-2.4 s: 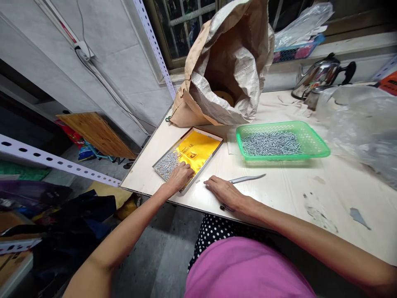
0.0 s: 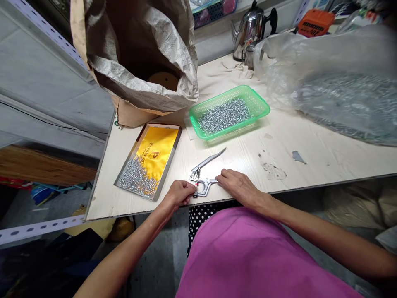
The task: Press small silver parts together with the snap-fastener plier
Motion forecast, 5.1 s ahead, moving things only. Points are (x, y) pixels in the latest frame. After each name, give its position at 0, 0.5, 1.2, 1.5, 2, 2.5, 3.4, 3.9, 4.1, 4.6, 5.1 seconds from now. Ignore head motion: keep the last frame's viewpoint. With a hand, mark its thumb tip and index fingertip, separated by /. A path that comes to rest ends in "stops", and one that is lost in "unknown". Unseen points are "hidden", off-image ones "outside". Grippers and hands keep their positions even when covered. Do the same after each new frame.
silver snap-fastener plier: (204, 178) (205, 180) (205, 181) (210, 180) (209, 176) (200, 172) (199, 177) (196, 181) (196, 181) (196, 181) (199, 178)
small silver part: (196, 189) (197, 194) hidden hidden hidden hidden hidden (181, 140) hidden hidden hidden
left hand: (199, 187)/(195, 192) (200, 194)/(196, 197) (200, 190)/(196, 184) (214, 189)/(213, 166) (214, 177)/(208, 172) (222, 188)/(217, 171) (230, 200)/(217, 174) (162, 194)/(167, 189) (134, 174)/(138, 174) (142, 170)/(145, 171) (137, 167)/(136, 170)
right hand: (222, 182)/(221, 185) (219, 189)/(208, 160) (217, 184)/(214, 172) (221, 189)/(214, 168) (217, 173)/(219, 172) (216, 169)/(213, 159) (185, 184)/(183, 187) (186, 143)/(182, 145) (202, 128)/(200, 124) (215, 185)/(212, 183) (216, 182)/(213, 182)

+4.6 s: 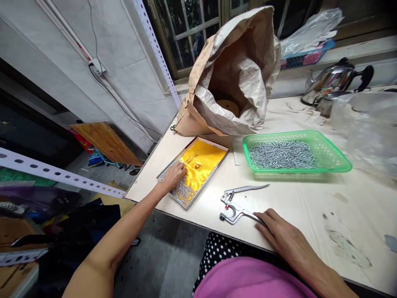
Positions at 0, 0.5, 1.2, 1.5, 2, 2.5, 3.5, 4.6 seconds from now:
silver snap-fastener plier: (239, 208) (241, 206) (244, 205) (246, 206) (246, 208) (247, 208) (245, 209) (243, 208)
small silver part: hidden (182, 167) (232, 215) (233, 216) (234, 217) (233, 218) (234, 223) (233, 223)
left hand: (185, 173)/(186, 175) (183, 169)/(182, 171) (237, 212)/(228, 213) (241, 216)/(231, 217) (239, 220)/(229, 220) (238, 220)/(229, 220) (236, 224)/(232, 228) (234, 225)/(232, 226)
right hand: (260, 223)/(254, 218) (261, 220)/(254, 218) (270, 221)/(265, 223) (270, 221)/(264, 220) (271, 220)/(266, 222) (273, 222)/(267, 223) (258, 190)/(250, 187) (254, 186)/(254, 187)

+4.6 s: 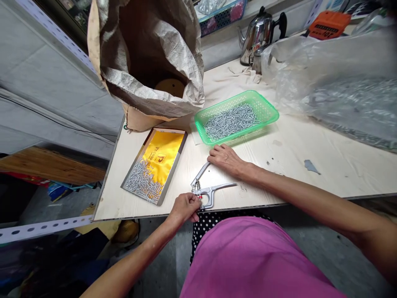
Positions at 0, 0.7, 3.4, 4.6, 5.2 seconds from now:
silver snap-fastener plier: (207, 185) (208, 187) (209, 194) (211, 192) (211, 191)
left hand: (202, 203)/(200, 205) (210, 214)/(214, 213) unknown
right hand: (212, 161)/(213, 162) (217, 179)/(209, 175) (204, 172)/(203, 173) (223, 192)/(221, 188) (224, 195)/(219, 190)

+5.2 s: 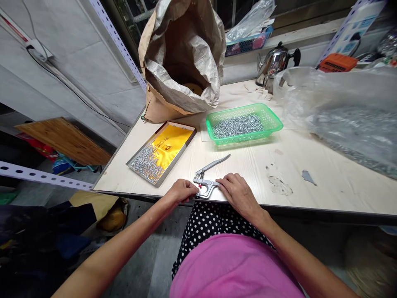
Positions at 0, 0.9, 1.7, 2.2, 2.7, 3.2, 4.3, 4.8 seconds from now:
silver snap-fastener plier: (208, 180) (209, 180) (210, 184) (217, 179) (214, 184) (203, 181) stops
small silver part: (199, 190) (199, 191) hidden hidden hidden hidden hidden (196, 136)
left hand: (200, 189)/(195, 194) (205, 193)/(196, 194) (204, 188)/(197, 189) (222, 193)/(218, 177) (222, 187)/(216, 182) (233, 211)/(226, 189) (240, 211)/(231, 190) (237, 213)/(228, 186)
right hand: (220, 185)/(216, 181) (219, 190)/(214, 161) (219, 185)/(217, 175) unknown

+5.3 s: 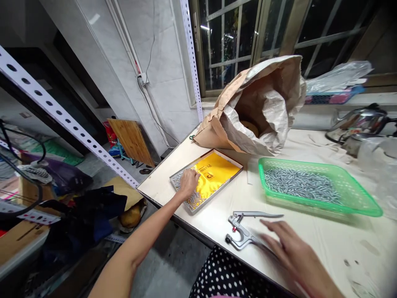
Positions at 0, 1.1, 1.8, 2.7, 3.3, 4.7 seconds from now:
silver snap-fastener plier: (247, 231) (248, 227) (247, 226) (248, 229) (251, 231) (249, 221)
small silver part: hidden (234, 224) (235, 233) (236, 238) hidden hidden
left hand: (199, 175)/(197, 180) (235, 223)/(232, 227) (235, 230)/(232, 236) (237, 238)/(232, 244) (245, 237)/(243, 229) (290, 279)/(281, 245)
right hand: (269, 235)/(262, 222) (258, 240)/(254, 236) (258, 240)/(253, 234) (270, 255)/(264, 211) (271, 247)/(269, 230) (273, 208)/(273, 212)

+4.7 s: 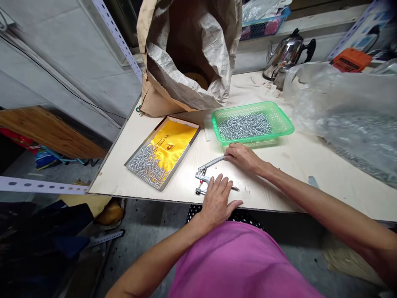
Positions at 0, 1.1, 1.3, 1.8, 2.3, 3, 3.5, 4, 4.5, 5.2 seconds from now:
silver snap-fastener plier: (210, 175) (206, 183) (206, 183) (206, 183) (206, 183) (206, 183) (208, 180) (210, 179) (209, 183) (208, 184)
small silver part: hidden hidden hidden (153, 148) (155, 160) (150, 162) (198, 186) (199, 189) (199, 193) (198, 196)
left hand: (242, 203)/(234, 183) (151, 149)/(152, 152) (152, 148)/(153, 150) (156, 149)/(154, 153) (160, 161)/(158, 163) (154, 164)/(152, 165) (200, 185)/(197, 187) (202, 189)/(198, 191) (204, 194)/(198, 197) (203, 195)/(196, 199)
right hand: (226, 156)/(227, 159) (236, 133)/(235, 123) (222, 178)/(216, 173) (212, 179)/(207, 175) (154, 159)/(158, 161) (172, 152)/(171, 150) (224, 188)/(221, 187) (225, 187)/(223, 187) (223, 193)/(220, 167) (224, 191)/(220, 169)

